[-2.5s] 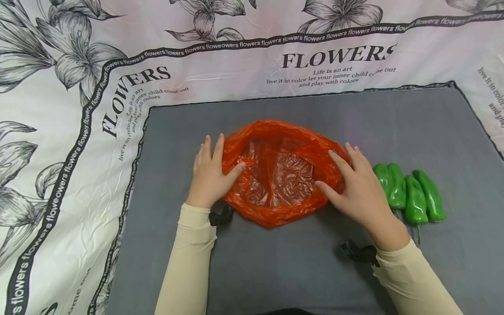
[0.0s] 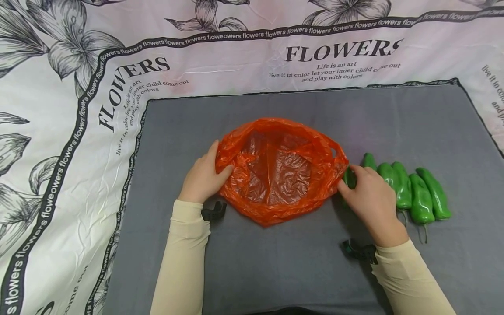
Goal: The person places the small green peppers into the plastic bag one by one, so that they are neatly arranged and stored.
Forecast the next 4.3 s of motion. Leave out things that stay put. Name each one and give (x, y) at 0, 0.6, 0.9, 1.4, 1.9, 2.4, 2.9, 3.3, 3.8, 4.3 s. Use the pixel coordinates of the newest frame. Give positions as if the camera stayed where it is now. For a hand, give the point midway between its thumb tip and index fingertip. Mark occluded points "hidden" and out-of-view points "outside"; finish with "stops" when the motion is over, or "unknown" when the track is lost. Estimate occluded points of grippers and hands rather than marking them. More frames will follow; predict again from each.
small green pepper: (350, 181) (359, 173) (369, 169) (349, 162) (319, 161) (293, 158) (273, 158) (261, 161) (256, 165) (252, 169)
right hand: (347, 173) (363, 167) (372, 164) (353, 152) (322, 149) (296, 146) (275, 146) (263, 150) (259, 152) (251, 156)

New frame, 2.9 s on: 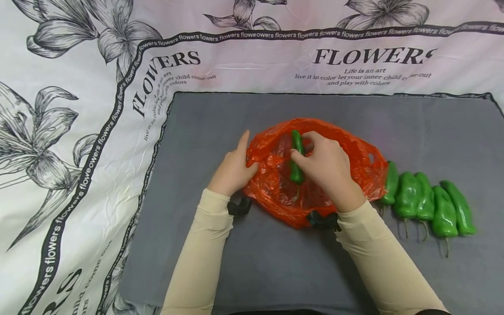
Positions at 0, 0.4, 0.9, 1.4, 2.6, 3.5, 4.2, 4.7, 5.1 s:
small green pepper: (297, 157) (283, 160) (277, 164) (273, 167) stops
right hand: (299, 146) (286, 149) (281, 151) (273, 154) (275, 156) (304, 149) (331, 152) (353, 153) (382, 150)

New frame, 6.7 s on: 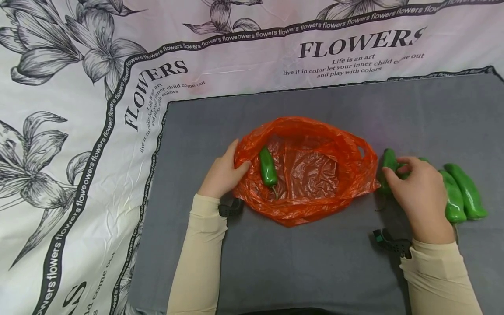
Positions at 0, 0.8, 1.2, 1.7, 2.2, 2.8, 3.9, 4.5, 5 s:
small green pepper: (387, 170) (382, 168) (382, 168) (385, 164) (394, 160) (384, 155) (325, 159) (304, 155) (290, 155)
right hand: (392, 163) (386, 166) (386, 166) (392, 160) (405, 153) (395, 146) (333, 152) (311, 148) (295, 148)

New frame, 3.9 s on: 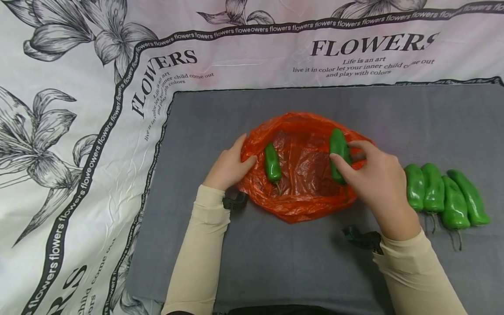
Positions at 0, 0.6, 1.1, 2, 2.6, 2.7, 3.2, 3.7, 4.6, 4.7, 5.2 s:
small green pepper: (339, 156) (318, 151) (302, 151) (292, 156) stops
right hand: (343, 151) (320, 146) (304, 145) (295, 152) (293, 156) (293, 157) (295, 157) (299, 154) (304, 149) (305, 148) (316, 150)

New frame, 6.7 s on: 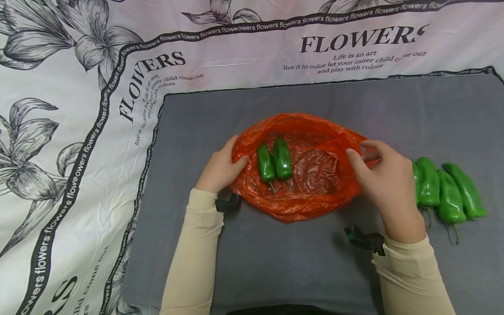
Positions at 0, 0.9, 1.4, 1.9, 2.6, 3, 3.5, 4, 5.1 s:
plump green pepper: (416, 181) (416, 181) (416, 181) (401, 183) (397, 181) (396, 177) (396, 173) (398, 169) (355, 162)
right hand: (359, 147) (409, 155) (411, 164) (401, 170) (398, 168) (399, 163) (403, 156) (407, 152) (359, 143)

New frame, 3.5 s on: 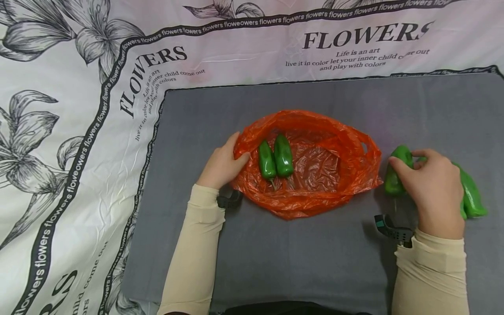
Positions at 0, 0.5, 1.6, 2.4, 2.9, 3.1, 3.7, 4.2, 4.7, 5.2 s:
plump green pepper: (398, 171) (401, 168) (356, 160) (318, 155) (304, 153) (301, 152) (298, 152) (300, 154) stops
right hand: (406, 155) (410, 150) (361, 141) (322, 140) (309, 141) (308, 144) (304, 144) (303, 144) (305, 143) (308, 141)

